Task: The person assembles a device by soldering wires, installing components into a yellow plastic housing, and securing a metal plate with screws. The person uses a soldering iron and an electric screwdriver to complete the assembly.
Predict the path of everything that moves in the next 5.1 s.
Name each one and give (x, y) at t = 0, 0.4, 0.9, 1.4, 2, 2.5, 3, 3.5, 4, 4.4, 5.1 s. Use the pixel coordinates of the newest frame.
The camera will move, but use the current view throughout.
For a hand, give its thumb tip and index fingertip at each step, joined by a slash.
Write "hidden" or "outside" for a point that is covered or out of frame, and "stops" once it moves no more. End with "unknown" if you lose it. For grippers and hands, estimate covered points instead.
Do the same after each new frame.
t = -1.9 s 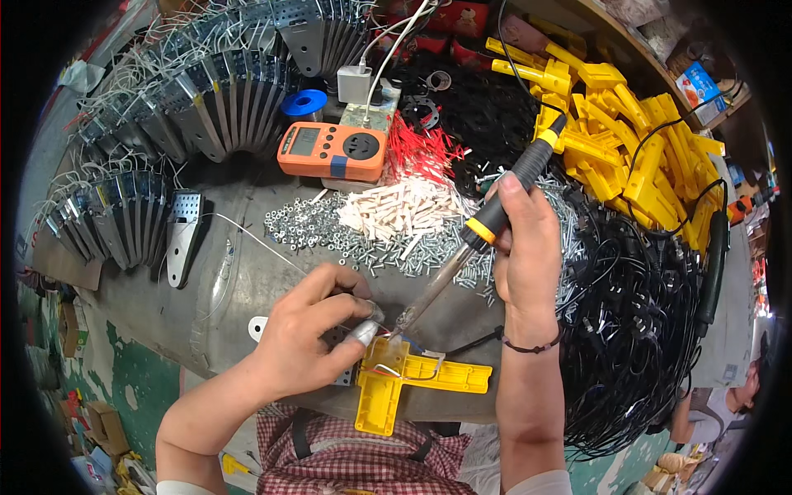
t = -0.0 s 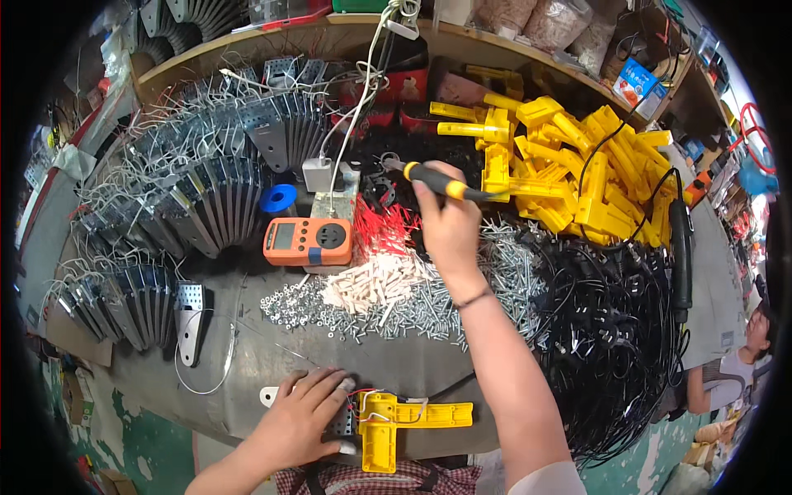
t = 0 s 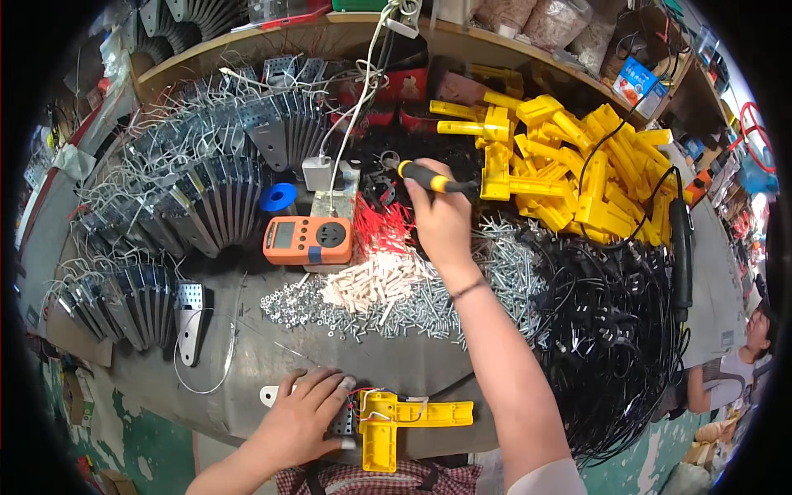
yellow and black soldering iron: (423, 176) (397, 179) stops
yellow housing half with wiring: (389, 418) (389, 418) (362, 421) (357, 425) (364, 425) (369, 415) (364, 414) (367, 414) (369, 416) (366, 418) (368, 406)
perforated metal heating plate: (275, 398) (269, 384) (269, 384) (277, 389) (283, 390) (277, 389) (278, 388) (291, 390) (287, 387) (285, 388) (294, 385)
black power cord: (460, 381) (444, 385) (468, 373) (474, 364) (475, 361) (476, 362) (475, 363) (489, 363) stops
small green and orange screwdriver: hidden (453, 239) (453, 239) (453, 239) (453, 239) (453, 239) (453, 239) (453, 239) (443, 235) (480, 387) (421, 407)
left hand: (344, 442)/(347, 389) (368, 438)/(358, 365) (342, 408)/(332, 357) (358, 399)/(357, 388) (353, 403)/(365, 388) (371, 412)/(368, 394) (365, 428)/(359, 418) (354, 436)/(356, 428) (355, 421)/(359, 403) (355, 419)/(361, 400) (358, 447)/(365, 422)
right hand: (409, 181)/(419, 164) (432, 397)/(428, 386) (379, 403)/(379, 391) (402, 392)/(400, 385) (399, 395)/(400, 386) (407, 418)/(406, 402) (398, 412)/(400, 401) (392, 382)/(394, 371) (454, 229)/(451, 219) (463, 396)/(450, 394) (425, 389)/(404, 427)

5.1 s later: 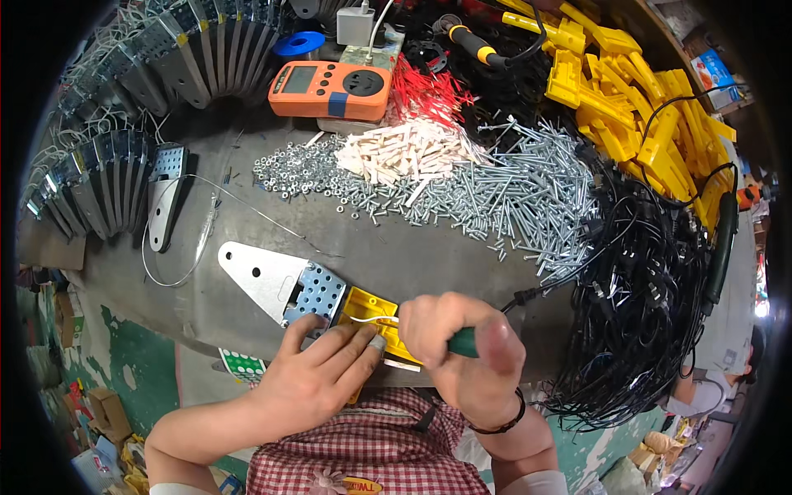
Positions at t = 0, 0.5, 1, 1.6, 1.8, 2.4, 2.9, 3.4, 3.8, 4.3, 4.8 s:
yellow housing half with wiring: (370, 318) (357, 342) (357, 342) (366, 306) (360, 306) (364, 304) (363, 305) (374, 299) (372, 309) (373, 309) (368, 282)
yellow housing cover: (575, 89) (575, 89) (575, 89) (575, 89) (575, 89) (575, 89) (575, 89) (575, 89) (575, 90) (457, 231) (386, 331)
perforated metal heating plate: (285, 282) (301, 276) (301, 276) (301, 275) (287, 279) (288, 282) (275, 285) (283, 282) (276, 288) stops
black power cord: (525, 296) (525, 296) (534, 300) (546, 305) (544, 302) (520, 331) (507, 327) (516, 321) stops
small green and orange screwdriver: (465, 342) hidden hidden (537, 130) stops
left hand: (354, 374)/(369, 343) (327, 368)/(335, 322) (420, 352)/(379, 288) (375, 345)/(401, 297) (363, 353)/(424, 324) (372, 357)/(397, 311) (344, 376)/(355, 349) (370, 390)/(372, 335) (357, 397)/(362, 340) (356, 392)/(360, 336) (350, 388)/(363, 355)
right hand: (493, 319)/(435, 366) (382, 348)/(369, 371) (539, 230)/(462, 269) (472, 346)/(485, 328) (474, 344)/(480, 330) (411, 340)/(412, 323) (389, 329)/(382, 316) (411, 321)/(391, 266) (593, 111)/(593, 99) (480, 268)/(499, 223) (427, 342)/(429, 296)

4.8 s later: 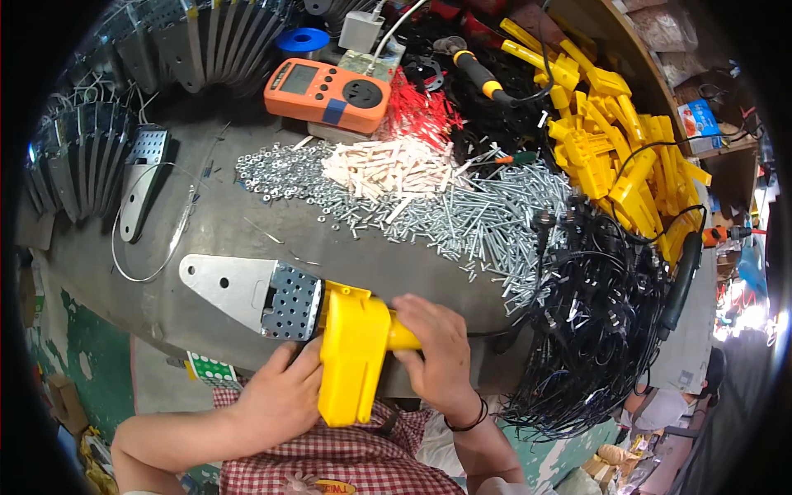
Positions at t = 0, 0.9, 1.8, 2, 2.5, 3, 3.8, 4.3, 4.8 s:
yellow housing cover: (359, 344) (381, 326) (353, 338) (353, 338) (353, 338) (345, 343) (350, 338) (341, 341) (358, 328)
perforated metal heating plate: (254, 295) (236, 292) (262, 298) (262, 298) (262, 298) (233, 290) (270, 316) (257, 294) (262, 300)
left hand: (318, 397)/(332, 366) (360, 346)/(363, 289) (328, 280)/(346, 254) (304, 407)/(316, 380) (307, 425)/(317, 417) (347, 355)/(357, 303) (373, 277)/(396, 257) (402, 350)/(432, 332) (417, 343)/(430, 295)
right hand: (394, 355)/(401, 312) (420, 331)/(426, 308) (428, 305)/(424, 292) (368, 422)/(363, 410) (372, 409)/(359, 392) (370, 327)/(352, 248) (433, 366)/(439, 356) (430, 366)/(431, 349) (474, 258)/(479, 243)

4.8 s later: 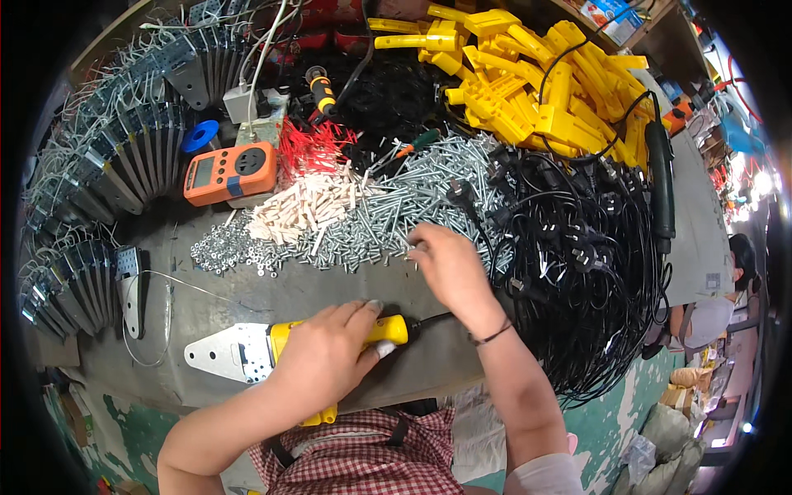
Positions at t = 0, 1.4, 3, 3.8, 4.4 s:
yellow housing cover: (316, 353) (314, 371) (354, 364) (333, 362) (322, 361)
perforated metal heating plate: (233, 351) (218, 348) (254, 355) (239, 365) (240, 366)
dark electric screwdriver: (662, 182) (662, 182) hidden (461, 347) (422, 336)
left hand: (375, 351)/(369, 305) (319, 347)/(346, 318) (388, 350)/(389, 334) (379, 366)/(376, 342) (379, 358)/(375, 346)
right hand: (415, 254)/(414, 237) (347, 381)/(342, 364) (687, 208)/(667, 185) (402, 383)/(408, 327) (398, 384)/(402, 335)

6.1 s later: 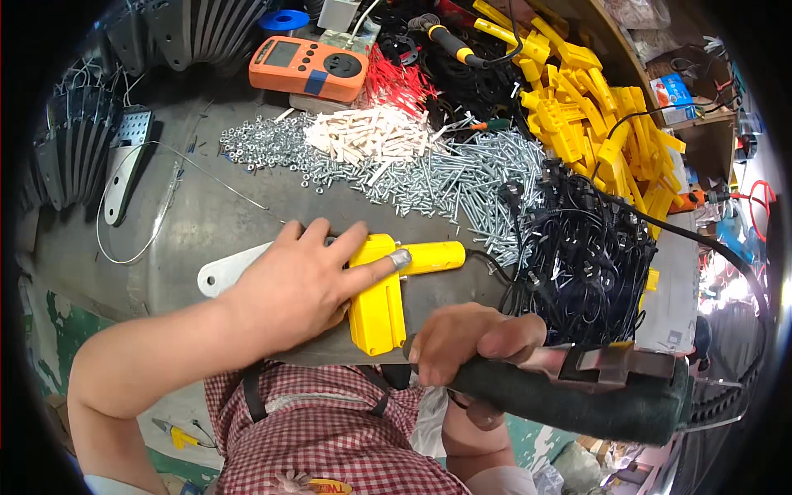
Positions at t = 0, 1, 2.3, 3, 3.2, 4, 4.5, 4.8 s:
yellow housing cover: (379, 287) (364, 296) hidden (340, 336) (340, 336) (360, 322) (356, 320) (364, 324)
perforated metal heating plate: (238, 272) (258, 267) (266, 277) (272, 297) (272, 297) (268, 306) stops
dark electric screwdriver: (569, 396) (494, 441) hidden hidden hidden (509, 331) stops
left hand: (343, 301)/(394, 260) (350, 291)/(405, 262) (361, 321)/(402, 309) (112, 243)/(71, 190) unknown
right hand: (490, 443)/(491, 341) (422, 457)/(440, 347) (418, 332)/(436, 218) (617, 304)/(559, 249) (606, 309)/(559, 255) (565, 318)/(549, 290) (560, 326)/(548, 293) (557, 329)/(546, 297)

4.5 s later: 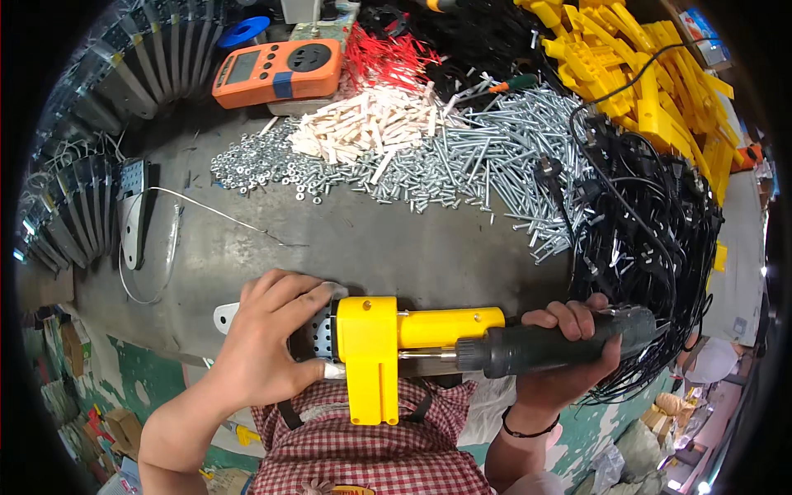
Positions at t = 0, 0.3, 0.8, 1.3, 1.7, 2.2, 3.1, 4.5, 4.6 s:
yellow housing cover: (375, 344) (385, 347) (388, 332) (380, 342) (379, 343) (382, 343) stops
perforated metal heating plate: (285, 328) (284, 327) (267, 330) (287, 336) (289, 335) (289, 330) (293, 321) (283, 314) (281, 314)
dark electric screwdriver: (557, 344) (552, 345) (430, 418) (545, 345) (557, 338) (564, 342) (559, 344) (553, 351) (552, 351)
left hand: (324, 367)/(330, 292) (326, 368)/(341, 295) (321, 366)/(321, 309) (336, 371)/(328, 297) (335, 372)/(325, 298) (321, 369)/(333, 292) (301, 228)/(310, 212) (326, 359)/(323, 341) (326, 359)/(325, 343)
right hand: (618, 341)/(606, 297) (613, 343)/(603, 303) (434, 438)/(408, 365) (608, 342)/(595, 289) (621, 335)/(607, 287) (628, 340)/(615, 293) (616, 348)/(606, 288) (612, 350)/(600, 314) (611, 349)/(600, 313)

